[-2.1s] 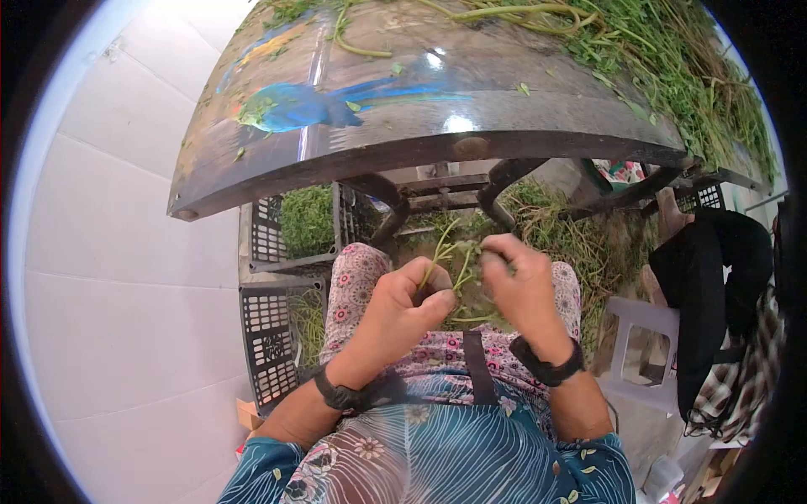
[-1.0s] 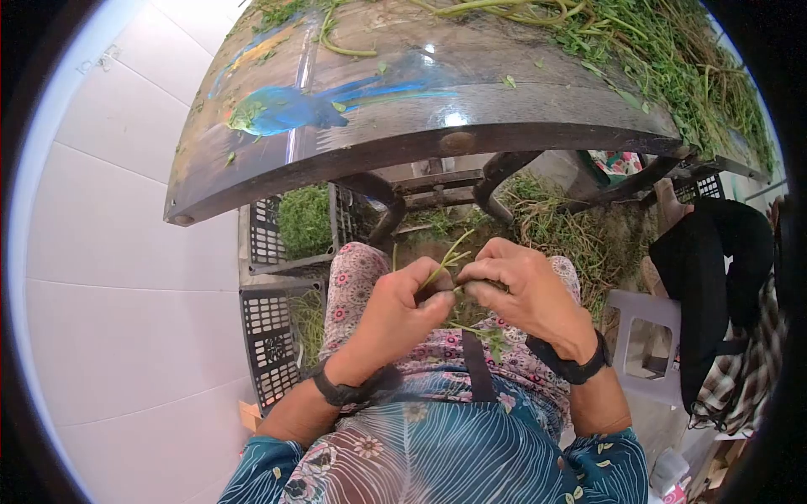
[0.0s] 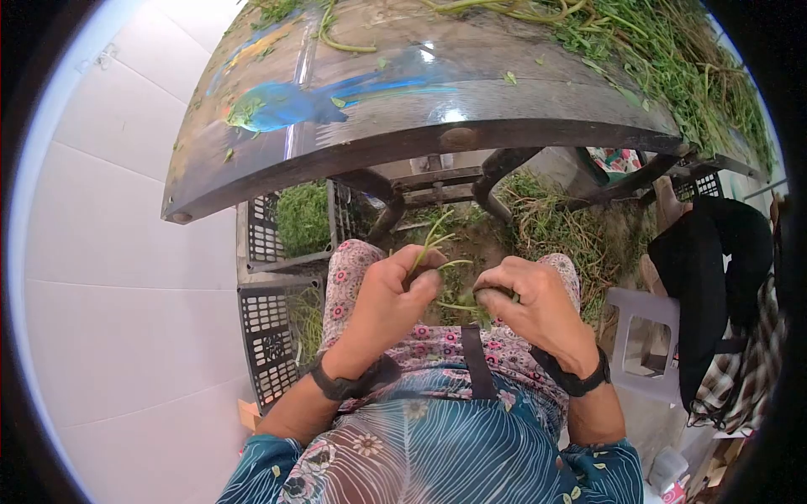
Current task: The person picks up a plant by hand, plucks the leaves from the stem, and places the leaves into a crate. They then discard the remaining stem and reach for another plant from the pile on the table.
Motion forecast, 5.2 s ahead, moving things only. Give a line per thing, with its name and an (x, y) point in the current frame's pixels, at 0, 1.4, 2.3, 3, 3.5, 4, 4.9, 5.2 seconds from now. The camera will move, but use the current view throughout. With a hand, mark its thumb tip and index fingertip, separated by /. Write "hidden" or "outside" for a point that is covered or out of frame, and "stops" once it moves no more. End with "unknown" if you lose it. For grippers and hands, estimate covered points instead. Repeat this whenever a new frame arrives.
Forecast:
thin branching green stem: (429, 262) (460, 279) (439, 259) (425, 262) (437, 280) (390, 243) (395, 242) (368, 238)
handful of plucked green leaves: (502, 295) (514, 247) (548, 260) (494, 277) (485, 292) (563, 257) (471, 279) (518, 275)
left hand: (433, 276)/(439, 265) (462, 301)/(458, 309) (458, 291)/(459, 281) (438, 278)/(441, 258) (442, 291)/(444, 254) (406, 261)/(414, 239) (399, 243)/(401, 232) (360, 237)/(367, 227)
right hand: (489, 299)/(485, 284) (524, 241)/(521, 228) (550, 227)/(549, 211) (475, 262)/(470, 254) (462, 292)/(458, 271) (563, 225)/(554, 213) (445, 279)/(447, 267) (513, 245)/(512, 231)

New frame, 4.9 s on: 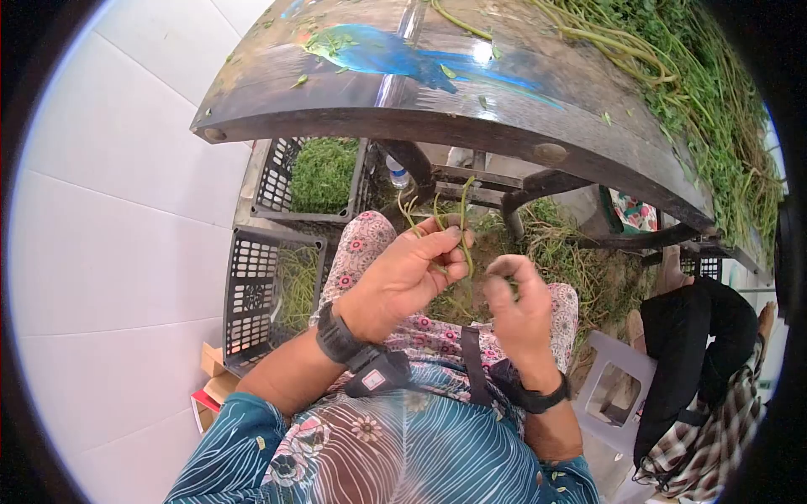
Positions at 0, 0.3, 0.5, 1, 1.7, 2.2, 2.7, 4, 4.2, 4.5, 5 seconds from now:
thin branching green stem: (449, 229) (420, 217) (332, 193) (230, 254) hidden hidden hidden hidden hidden hidden hidden
handful of plucked green leaves: (511, 287) (550, 295) (545, 293) (510, 294) (477, 275) (357, 250) hidden hidden hidden hidden hidden
left hand: (453, 231)/(457, 221) (414, 213)/(422, 205) (321, 187)/(330, 181) (232, 252)/(234, 249) (254, 271)/(260, 264) (357, 234)/(379, 230) (289, 191)/(308, 189) (356, 247)/(371, 250) (366, 251)/(379, 253) (355, 246)/(370, 252) (354, 207)/(371, 209)
right hand: (486, 280)/(490, 269) (554, 266)/(555, 253) (550, 265)/(550, 254) (507, 264)/(501, 259) (473, 243)/(468, 242) (361, 254)/(357, 234) (491, 253)/(480, 241) (629, 92)/(625, 91) (634, 94)/(630, 93) (635, 100)/(630, 100) (632, 104)/(629, 102)

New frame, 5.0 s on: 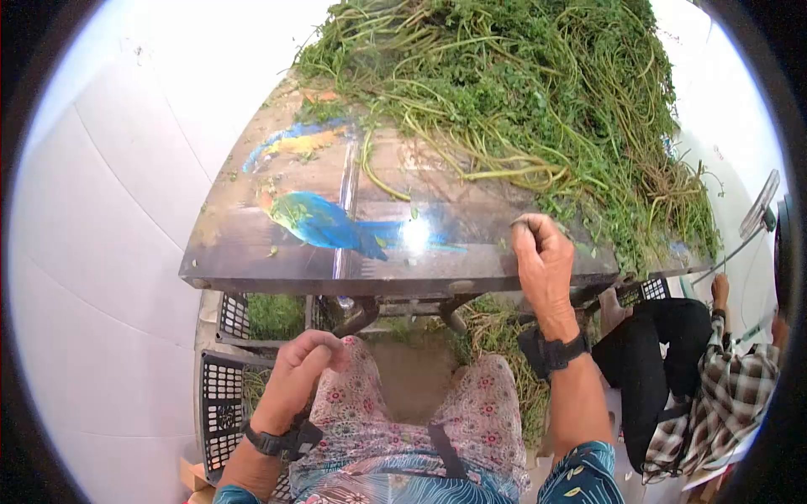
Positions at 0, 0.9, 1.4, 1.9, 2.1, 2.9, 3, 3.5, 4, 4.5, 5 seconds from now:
long curved green stem: (369, 170) (369, 169) (371, 194) (404, 258) (397, 263) (403, 285) (407, 281) (402, 320) (453, 377) (445, 383) (452, 388)
left hand: (327, 348)/(338, 347) (365, 225)/(369, 218) (365, 206)/(379, 216) (414, 304)/(424, 311) (409, 308)/(419, 314) (423, 396)/(430, 389) (415, 379)/(422, 363) (414, 341)/(416, 337) (445, 398)/(443, 383) (437, 401)/(437, 394) (446, 404)/(445, 400)
right hand: (518, 228)/(517, 225) (401, 191)/(411, 191) (393, 270)/(393, 257) (432, 268)/(417, 270) (434, 303)/(424, 297) (414, 313)/(399, 315) (416, 315)/(403, 313) (424, 375)/(411, 368) (484, 373)/(474, 370) (506, 389)/(499, 375) (469, 392)/(466, 377)

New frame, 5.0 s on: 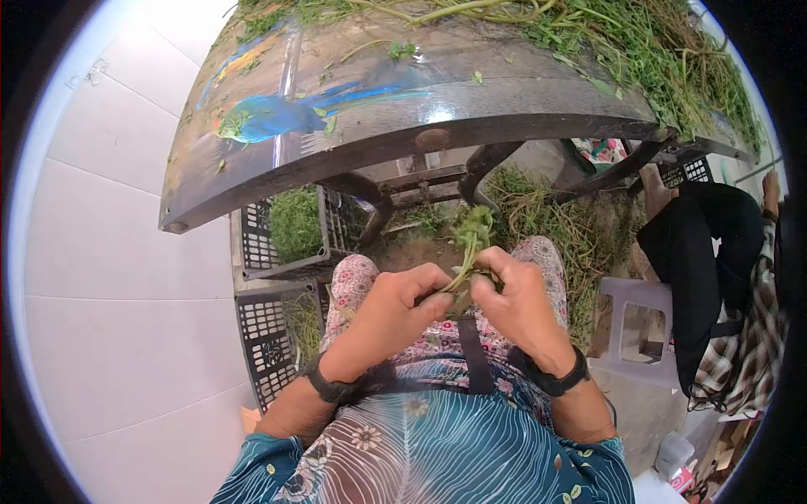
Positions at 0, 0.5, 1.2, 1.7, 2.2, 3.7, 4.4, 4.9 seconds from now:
long curved green stem: (456, 280) (454, 283) (444, 292) (445, 295) (440, 300) (438, 293) (446, 279) (444, 266)
handful of plucked green leaves: hidden hidden (487, 273) (496, 252) (505, 230) (476, 295) (527, 241) (510, 264)
left hand: (445, 303)/(445, 296) (443, 300)/(441, 297) (442, 300)/(436, 292) (437, 303)/(433, 297) (426, 308)/(426, 303) (426, 301)/(432, 295) (431, 292)/(438, 292) (437, 282)/(445, 273)
right hand: (476, 285)/(473, 265) (474, 291)/(471, 281) (476, 277)/(471, 258) (480, 281)/(466, 275) (494, 250)/(492, 241) (470, 299)/(464, 288) (531, 231)/(518, 226) (484, 264)/(471, 263)

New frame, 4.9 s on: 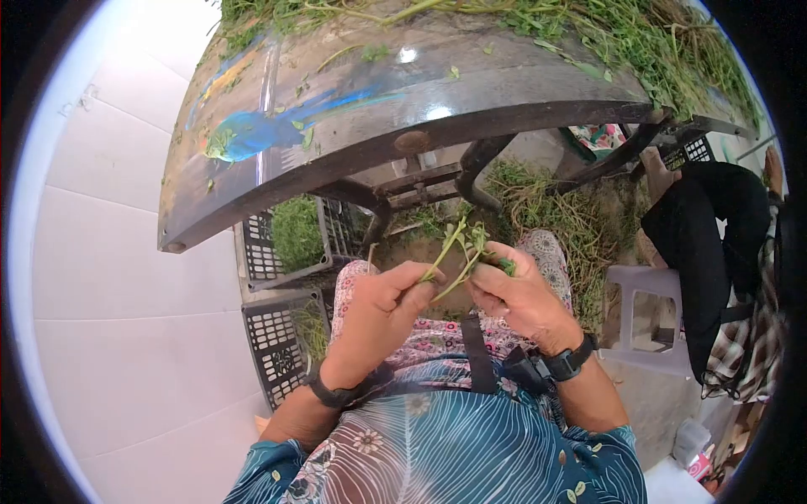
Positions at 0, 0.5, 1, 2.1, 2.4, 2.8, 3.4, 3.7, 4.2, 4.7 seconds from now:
long curved green stem: (435, 271) (425, 265) (409, 254) (414, 267) (426, 274) (355, 239) (324, 282) (301, 291) (254, 314) (237, 334)
handful of plucked green leaves: (503, 265) (490, 285) (492, 287) (478, 284) (462, 280) (543, 228) (463, 236) (464, 247) (442, 268) (414, 271)
left hand: (428, 288)/(437, 278) (435, 293)/(433, 285) (424, 275)/(424, 272) (425, 284)/(429, 281) (434, 288)/(433, 286) (360, 234)/(372, 245) (300, 242)/(319, 236) (283, 259)/(296, 257) (237, 296)/(243, 292) (208, 320)/(212, 317)
right hand: (476, 266)/(463, 266) (463, 291)/(455, 268) (464, 301)/(450, 295) (457, 292)/(452, 271) (461, 283)/(460, 268) (540, 206)/(533, 200) (479, 194)/(450, 201) (464, 218)/(449, 220) (434, 244)/(431, 246) (404, 251)/(401, 253)

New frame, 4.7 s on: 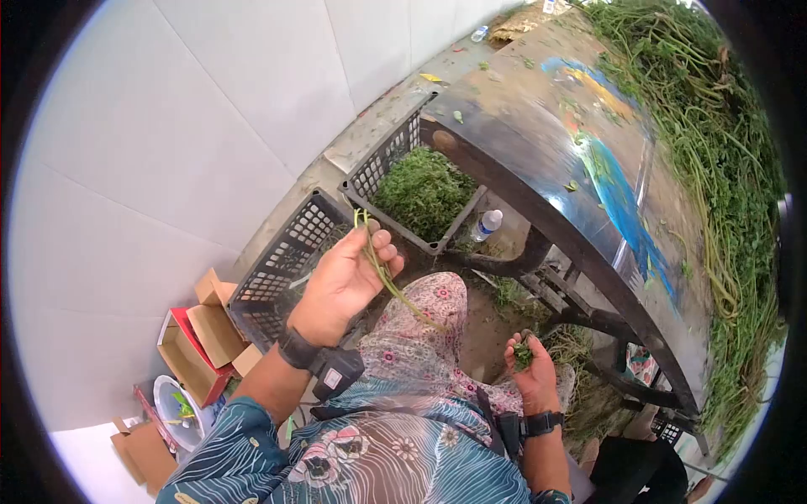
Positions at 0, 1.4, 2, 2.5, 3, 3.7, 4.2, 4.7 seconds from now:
large thick-stemmed leafy plant: (709, 252) (709, 252) (709, 252) (709, 252) (758, 224) (758, 210) (676, 179) (645, 176)
left hand: (362, 222)/(373, 227) (280, 288)/(286, 289) (396, 207)/(406, 210) (667, 277)/(669, 273) (664, 258)/(659, 256) (669, 254)/(664, 249) (696, 199)/(677, 204) (666, 170)/(667, 168)
right hand: (532, 336)/(527, 334) (546, 314)/(536, 312) (636, 390)/(609, 370) (739, 339)/(737, 330) (770, 279)/(770, 278) (773, 229)/(764, 212) (686, 258)/(711, 207) (691, 290)/(695, 253)

